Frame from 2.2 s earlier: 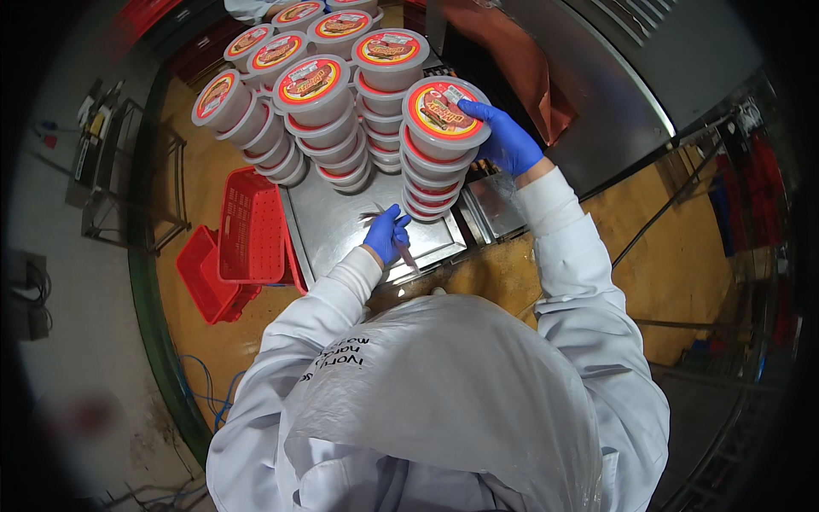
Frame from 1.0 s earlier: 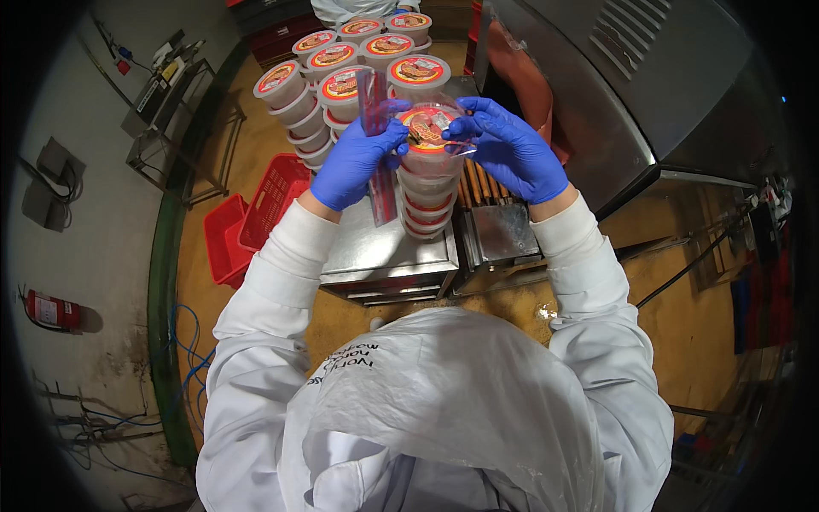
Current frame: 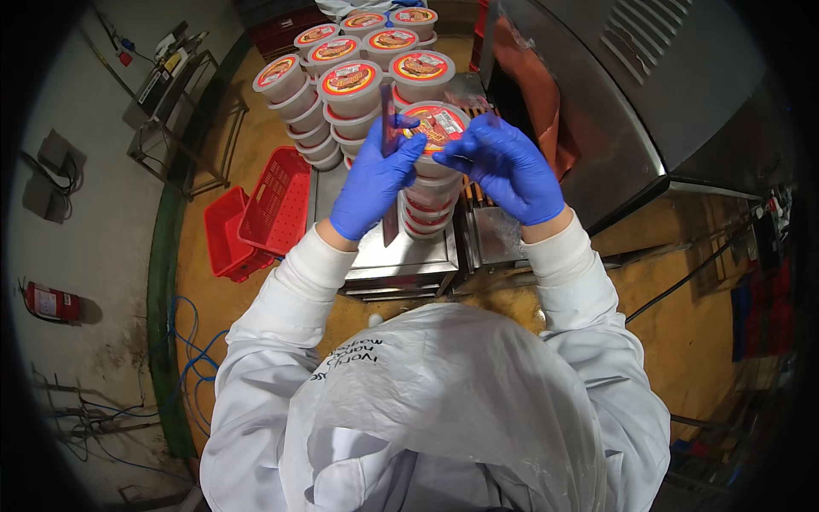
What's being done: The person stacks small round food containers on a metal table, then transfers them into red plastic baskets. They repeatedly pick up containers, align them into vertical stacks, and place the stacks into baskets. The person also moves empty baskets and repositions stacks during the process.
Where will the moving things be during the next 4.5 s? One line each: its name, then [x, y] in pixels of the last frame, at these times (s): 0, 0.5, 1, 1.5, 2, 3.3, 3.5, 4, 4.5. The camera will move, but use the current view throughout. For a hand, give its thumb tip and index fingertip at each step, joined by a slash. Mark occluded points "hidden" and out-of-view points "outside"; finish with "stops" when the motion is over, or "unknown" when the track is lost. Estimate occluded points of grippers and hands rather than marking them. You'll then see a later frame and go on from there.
bundle of red-printed clear seal bands: [389, 160] [377, 122] [382, 131] [362, 176] [369, 153] [377, 165] [379, 180] [379, 207] [375, 197]
round tub with red label: [433, 133] [433, 133] [487, 123] [511, 144] hidden hidden hidden hidden hidden
round tub with red label: [433, 180] [433, 180] [433, 180] [433, 180] [427, 138] [528, 149] [528, 149] hidden hidden
round tub with red label: [431, 197] [431, 197] [431, 197] [431, 197] [431, 197] [431, 197] [445, 150] [515, 138] [515, 138]
round tub with red label: [429, 212] [429, 212] [429, 212] [429, 212] [429, 212] [429, 212] [429, 212] [429, 212] [427, 186]
left hand: [416, 139]/[413, 124] [415, 101]/[413, 102] [399, 113]/[414, 111] [391, 153]/[393, 143] [372, 135]/[395, 139] [405, 145]/[406, 152] [388, 164]/[403, 158] [403, 194]/[405, 188] [384, 173]/[397, 182]
right hand: [471, 136]/[453, 123] [453, 103]/[456, 106] [479, 118]/[490, 105] [468, 153]/[454, 154] [445, 173]/[447, 154] [446, 147]/[450, 126] [455, 180]/[459, 154] [458, 189]/[453, 187] [438, 215]/[433, 192]

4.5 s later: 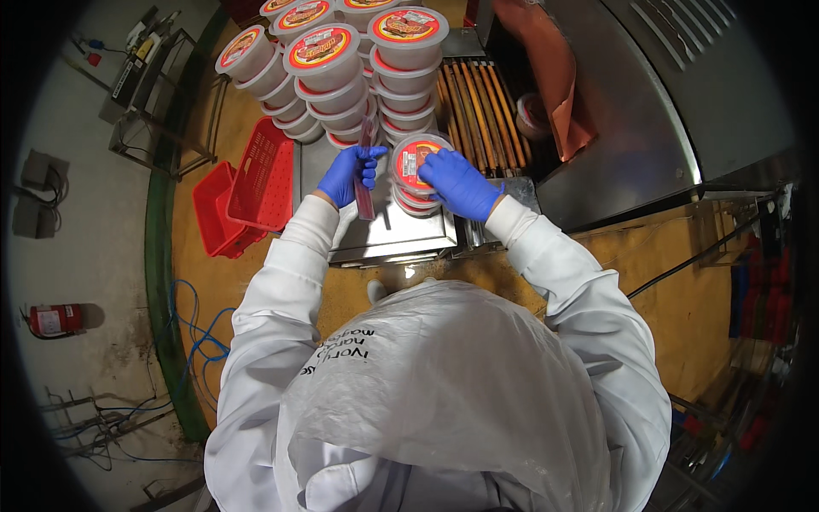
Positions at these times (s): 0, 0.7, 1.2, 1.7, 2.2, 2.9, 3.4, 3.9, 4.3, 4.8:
bundle of red-printed clear seal bands: [365, 173] [383, 181] [366, 187] [375, 211] [384, 167] [398, 161] [330, 167] [341, 113] [341, 62] [376, 97]
round tub with red label: [421, 164] [523, 106] [523, 106] hidden hidden hidden hidden hidden hidden hidden
round tub with red label: [417, 198] [417, 198] [422, 172] [492, 97] [492, 97] hidden hidden hidden hidden hidden
round tub with red label: [408, 35] [408, 35] [408, 35] [408, 35] [408, 35] [403, 32] [423, 100] [428, 101] [419, 107] hidden
round tub with red label: [406, 77] [406, 77] [406, 77] [406, 77] [406, 77] [401, 69] [413, 145] [410, 170] stops
round tub with red label: [406, 101] [406, 101] [406, 101] [406, 101] [406, 101] [402, 91] [414, 168] [418, 178] stops
round tub with red label: [406, 119] [406, 119] [406, 119] [406, 119] [406, 119] [403, 110] [416, 184] [417, 191] stops
round tub with red label: [407, 134] [407, 134] [407, 134] [407, 134] [407, 134] [406, 125] [418, 196] stops
round tub with red label: hidden [408, 146] [408, 146] [408, 146] [408, 146] [409, 134] [417, 205] stops
left hand: [373, 147]/[388, 154] [399, 171]/[397, 162] [367, 172]/[382, 170] [395, 199]/[398, 198] [393, 174]/[390, 167] [403, 143]/[400, 146] [344, 161]/[355, 135] [378, 86]/[386, 73] [364, 46]/[380, 58] [404, 75]/[410, 74]
right hand: [434, 192]/[428, 167] [451, 179]/[448, 168] [433, 195]/[428, 174] [410, 206]/[414, 190] [422, 179]/[423, 162] [413, 54]/[416, 15] [427, 132]/[418, 98] [474, 93]/[465, 78] [438, 123]/[435, 96] [427, 63]/[441, 58]

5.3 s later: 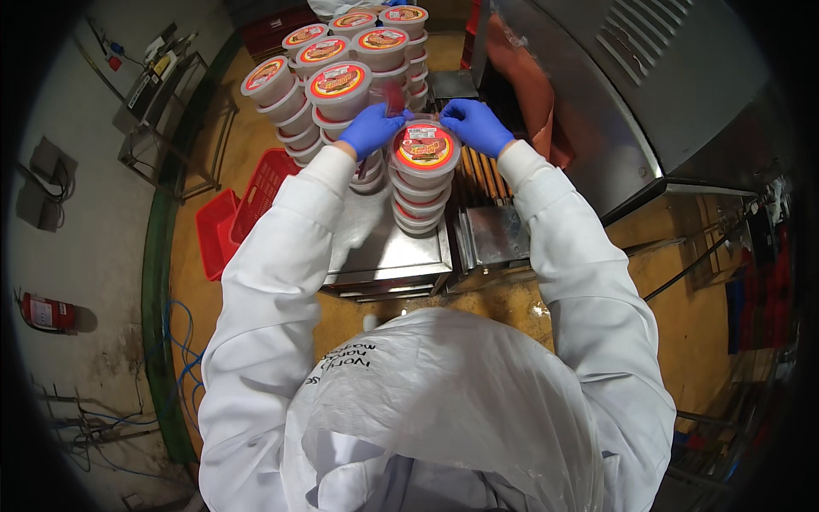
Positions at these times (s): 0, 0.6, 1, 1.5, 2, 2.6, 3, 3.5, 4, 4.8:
bundle of red-printed clear seal bands: [384, 109] [388, 137] [366, 182] [363, 166] [383, 191] [373, 173] [396, 185] [389, 173] [375, 201] [378, 194]
round tub with red label: [421, 188] [421, 188] [421, 188] [418, 162] [506, 150] [506, 150] hidden hidden hidden hidden
round tub with red label: [420, 206] [420, 206] [420, 206] [420, 206] [420, 206] [420, 181] [501, 127] [501, 127] hidden hidden
round tub with red label: [417, 219] [417, 219] [417, 219] [417, 219] [417, 219] [417, 219] [417, 219] [417, 219] [457, 155] [509, 130]
left hand: [409, 118]/[410, 112] [408, 130]/[412, 125] [391, 168]/[396, 159] [377, 143]/[395, 148] [401, 178]/[407, 173] [382, 168]/[391, 171] [413, 171]/[417, 171] [406, 184]/[403, 175] [381, 189]/[390, 185] [393, 199]/[386, 187]
right hand: [445, 127]/[447, 122] [427, 127]/[439, 115] [452, 168]/[449, 161] [443, 186]/[439, 165] [448, 172]/[439, 172] [428, 204]/[422, 181] [423, 166]/[430, 155] [442, 182]/[443, 174] [442, 179]/[447, 160] [429, 207]/[431, 189]

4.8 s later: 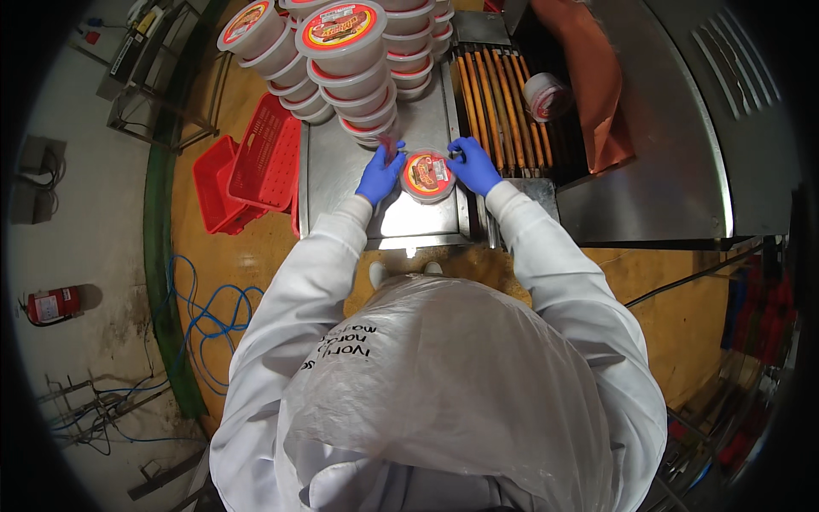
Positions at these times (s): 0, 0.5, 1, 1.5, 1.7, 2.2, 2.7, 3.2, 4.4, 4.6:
bundle of red-printed clear seal bands: [388, 151] [357, 194] [370, 161] [360, 60] [344, 68] [342, 35] [394, 55] [386, 53] [375, 93] [363, 88]
round tub with red label: [427, 177] [456, 147] [547, 111] hidden hidden hidden hidden hidden hidden hidden
round tub with red label: [342, 36] [342, 36] [374, 44] [427, 58] [427, 58] [410, 49] hidden hidden hidden hidden
round tub with red label: [351, 82] [351, 82] [359, 89] [410, 109] stops
round tub with red label: [360, 105] [360, 105] [370, 114] [414, 135] [414, 135] [414, 135] [414, 135] [414, 135] [414, 135] [419, 98]
round tub with red label: [366, 122] [366, 122] [379, 131] [417, 148] stops
round tub with red label: [370, 134] [370, 134] [382, 146] [419, 157] stops
round tub with red label: hidden [377, 143] [396, 157] [421, 167] stops
left hand: [405, 158]/[398, 143] [351, 163]/[361, 167] [384, 152]/[387, 148] [376, 29]/[391, 28] [374, 39]/[385, 36] [367, 0]/[390, 14] [418, 36]/[428, 37] [412, 40]/[409, 48] [408, 62]/[412, 66] [372, 63]/[392, 67]
right hand: [446, 167]/[450, 147] [451, 162]/[453, 146] [386, 73]/[362, 50] [408, 15]/[407, 21] [478, 48]/[470, 39] [441, 56]/[451, 30] [443, 26]/[443, 22] [449, 58]/[451, 41] [446, 76]/[453, 65] [436, 115]/[432, 90]

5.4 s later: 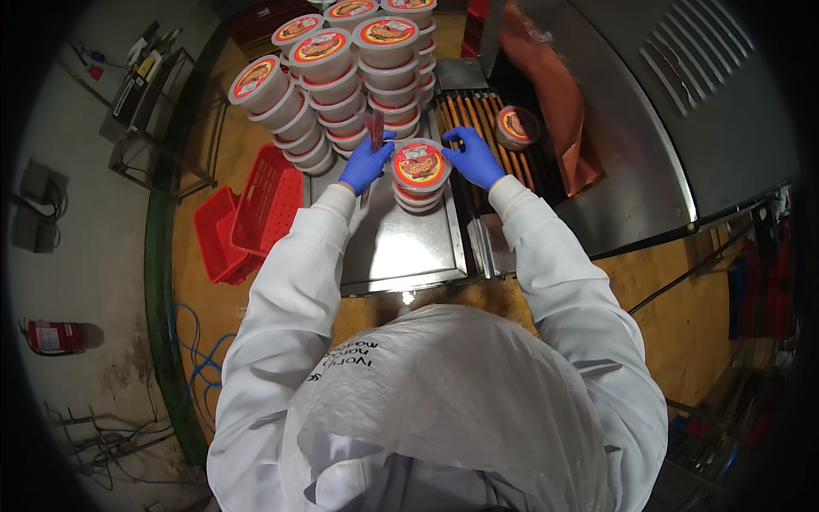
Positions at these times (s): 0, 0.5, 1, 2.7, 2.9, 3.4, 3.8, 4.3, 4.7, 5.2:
bundle of red-printed clear seal bands: [375, 143] [367, 162] [377, 197] [371, 191] [374, 184] [389, 198] [334, 111] [339, 104] [354, 74] [356, 104]
round tub with red label: [418, 168] [452, 146] [531, 152] hidden hidden hidden hidden hidden hidden hidden
round tub with red label: [418, 210] [418, 210] [418, 210] [425, 178] [478, 133] hidden hidden hidden hidden hidden
round tub with red label: [386, 38] [386, 38] [386, 38] [386, 38] [386, 38] [383, 72] [396, 108] [396, 108] [399, 104] [504, 144]
round tub with red label: [389, 77] [389, 77] [389, 77] [389, 77] [389, 77] [383, 106] [384, 152] stops
round tub with red label: [393, 97] [393, 97] [393, 97] [393, 97] [393, 97] [391, 135] [405, 169] stops
round tub with red label: [395, 114] [395, 114] [395, 114] [395, 114] [395, 114] [395, 150] [408, 185] stops
round tub with red label: hidden [396, 131] [396, 131] [396, 131] [396, 131] [398, 164] [411, 196] stops
round tub with red label: hidden [397, 143] [397, 143] [397, 143] [397, 143] [402, 174] [412, 208] stops
left hand: [394, 148]/[394, 139] [375, 155]/[387, 145] [396, 184]/[398, 176] [372, 164]/[381, 169] [379, 164]/[384, 167] [397, 184]/[395, 182] [349, 95]/[356, 80] [367, 83]/[369, 75] [369, 60]/[374, 74] [368, 79]/[375, 73]
right hand: [443, 153]/[446, 136] [453, 164]/[457, 143] [446, 180]/[441, 178] [426, 197]/[422, 184] [462, 161]/[469, 134] [404, 100]/[387, 82] [379, 95]/[382, 84] [444, 85]/[441, 77] [413, 99]/[413, 76] [459, 100]/[486, 71]

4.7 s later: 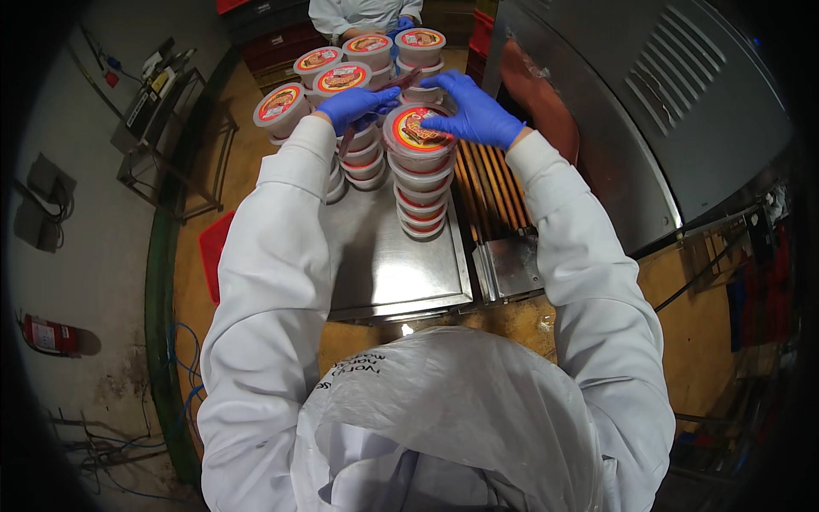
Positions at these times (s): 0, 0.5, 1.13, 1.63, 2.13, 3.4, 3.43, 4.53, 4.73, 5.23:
bundle of red-printed clear seal bands: [371, 105] [374, 133] [391, 112] [372, 145] [369, 175] [394, 155] [402, 154] [381, 209] [401, 177] [386, 201]
round tub with red label: [420, 134] [508, 173] hidden hidden hidden hidden hidden hidden hidden hidden
round tub with red label: [420, 175] [420, 175] [420, 175] [485, 151] [519, 181] hidden hidden hidden hidden hidden
left hand: [386, 93]/[389, 106] [386, 110]/[391, 105] [404, 121]/[405, 121] [390, 133]/[397, 127] [390, 160]/[389, 149] [401, 168]/[404, 158] [402, 163]/[406, 155] [402, 202]/[397, 190] [413, 180]/[409, 173] [398, 189]/[404, 182]
right hand: [428, 130]/[427, 109] [466, 133]/[490, 105] [435, 125]/[437, 122] [471, 153]/[488, 129] [447, 161]/[451, 146] [440, 167]/[443, 163] [437, 163]/[441, 161] [449, 206]/[449, 193] [437, 189]/[438, 177] [436, 188]/[453, 158]

